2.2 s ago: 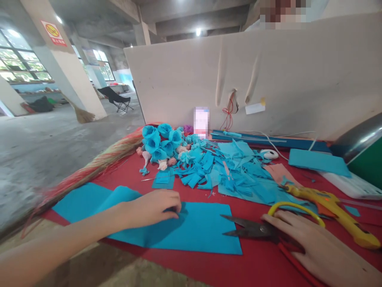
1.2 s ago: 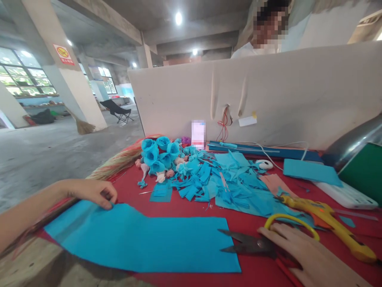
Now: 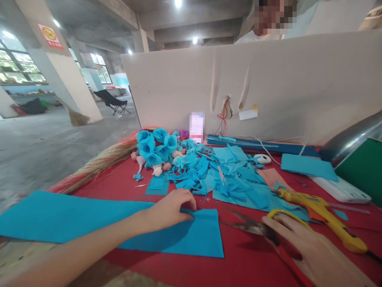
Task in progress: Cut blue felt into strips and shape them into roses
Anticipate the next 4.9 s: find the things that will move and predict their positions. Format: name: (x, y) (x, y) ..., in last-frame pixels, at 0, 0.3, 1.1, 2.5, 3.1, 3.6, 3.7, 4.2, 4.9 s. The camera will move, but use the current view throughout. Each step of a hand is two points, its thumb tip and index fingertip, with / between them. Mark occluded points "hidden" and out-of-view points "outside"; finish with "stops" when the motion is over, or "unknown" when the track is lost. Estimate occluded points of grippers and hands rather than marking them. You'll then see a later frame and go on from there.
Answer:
long blue felt strip: (107, 219) (106, 219) (114, 217) (118, 215) (117, 214) (118, 215) (119, 215) (117, 217) (115, 215)
scissors with yellow and red handles: (267, 231) (269, 230) (270, 236) (254, 252) (261, 257) (250, 250) (248, 251) (252, 258) (237, 255)
left hand: (191, 220)/(194, 213) (196, 211)/(199, 206) (200, 204)/(201, 208) (199, 218)/(212, 219) stops
right hand: (295, 237)/(261, 221) (284, 239)/(255, 210) (297, 249)/(258, 216) (277, 254)/(238, 236) (278, 246)/(250, 244) (269, 249)/(235, 227) (267, 247)/(233, 228) (269, 250)/(244, 242) (256, 252)/(229, 233)

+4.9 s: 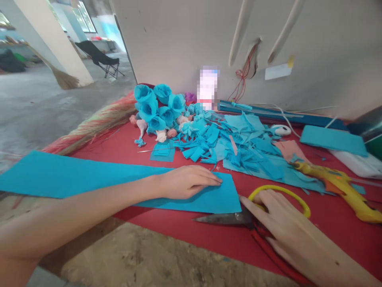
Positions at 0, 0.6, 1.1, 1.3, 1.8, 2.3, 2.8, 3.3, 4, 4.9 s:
long blue felt strip: (118, 178) (118, 178) (142, 185) (141, 184) (141, 184) (141, 185) (134, 186) (137, 189) stops
scissors with yellow and red handles: (248, 219) (247, 221) (262, 218) (260, 218) (255, 219) (258, 220) (247, 219) (244, 217) (247, 220) (238, 218)
left hand: (209, 186)/(223, 188) (195, 190)/(211, 192) (208, 190)/(220, 193) (207, 192)/(222, 192) (205, 192)/(221, 193) (200, 195)/(219, 194) (190, 202)/(211, 198) (194, 204)/(212, 198) (194, 202)/(212, 199) (195, 201)/(211, 197)
right hand: (270, 218)/(241, 200) (260, 210)/(238, 202) (285, 211)/(254, 190) (286, 214)/(254, 191) (283, 221)/(249, 193) (278, 218)/(253, 198) (277, 221)/(247, 193) (267, 217)/(240, 199) (279, 228)/(247, 205) (262, 223)/(237, 200)

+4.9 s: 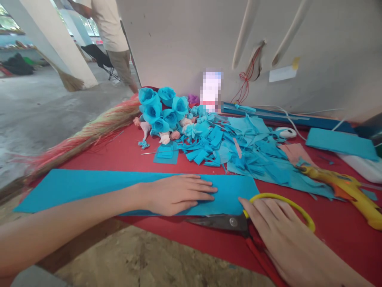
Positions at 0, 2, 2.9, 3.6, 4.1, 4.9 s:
long blue felt strip: (143, 192) (189, 195) (190, 186) stops
scissors with yellow and red handles: (243, 223) (266, 240) (266, 219) (263, 217) (252, 216) (248, 217)
left hand: (199, 205)/(216, 201) (236, 191)/(235, 187) (212, 188)/(226, 195) stops
right hand: (269, 229)/(242, 204) (292, 237)/(261, 222) (292, 220)/(259, 195) (289, 215)/(259, 206) (274, 222)/(248, 200) (268, 214)/(245, 207)

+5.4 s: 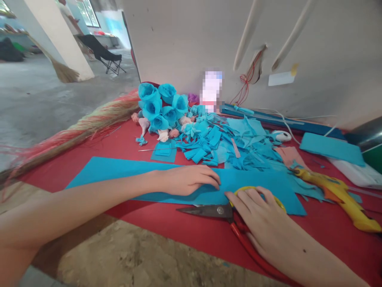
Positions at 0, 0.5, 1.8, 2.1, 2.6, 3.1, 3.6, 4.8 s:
long blue felt strip: (187, 185) (188, 184) (208, 190) (208, 190) (207, 191) (207, 190) (207, 191) (221, 191)
scissors with yellow and red handles: (229, 213) (228, 214) (230, 214) (233, 219) (226, 218) (214, 219) (212, 218) (208, 224)
left hand: (205, 181)/(220, 193) (206, 182)/(220, 193) (191, 187)/(201, 196) (189, 187)/(201, 196) (190, 186)/(201, 196) (190, 188)/(202, 195) (189, 187)/(201, 196) (188, 183)/(201, 193)
right hand: (247, 217)/(226, 195) (246, 212)/(229, 205) (247, 218)/(220, 196) (250, 216)/(227, 207) (241, 225)/(221, 199) (230, 220)/(214, 212) (229, 228)/(213, 210) (219, 240)/(202, 209)

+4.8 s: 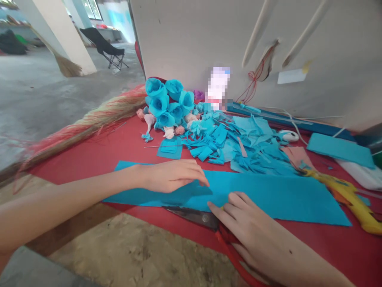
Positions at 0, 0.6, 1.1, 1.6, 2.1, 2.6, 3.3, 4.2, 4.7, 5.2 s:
long blue felt strip: (230, 190) (249, 205) (247, 203) (244, 202) (243, 199) (242, 200) (241, 201) (238, 202) (236, 203) (235, 203)
scissors with yellow and red handles: (215, 222) (239, 240) (238, 233) (228, 228) (227, 227) (211, 225) (197, 224) (187, 223) (180, 223) (169, 218)
left hand: (196, 181)/(209, 191) (193, 197)/(202, 195) (194, 203)/(202, 198) (194, 204)/(202, 197) (194, 203)/(202, 197) (194, 204)/(203, 196) (194, 203)/(203, 196) (193, 189)/(202, 195) stops
right hand: (225, 237)/(209, 207) (249, 239)/(230, 224) (253, 238)/(231, 214) (241, 225)/(222, 214) (243, 233)/(221, 207) (224, 224)/(208, 212) (208, 231)/(196, 208) (195, 232)/(192, 214) (195, 224)/(189, 225) (182, 229)/(180, 218)

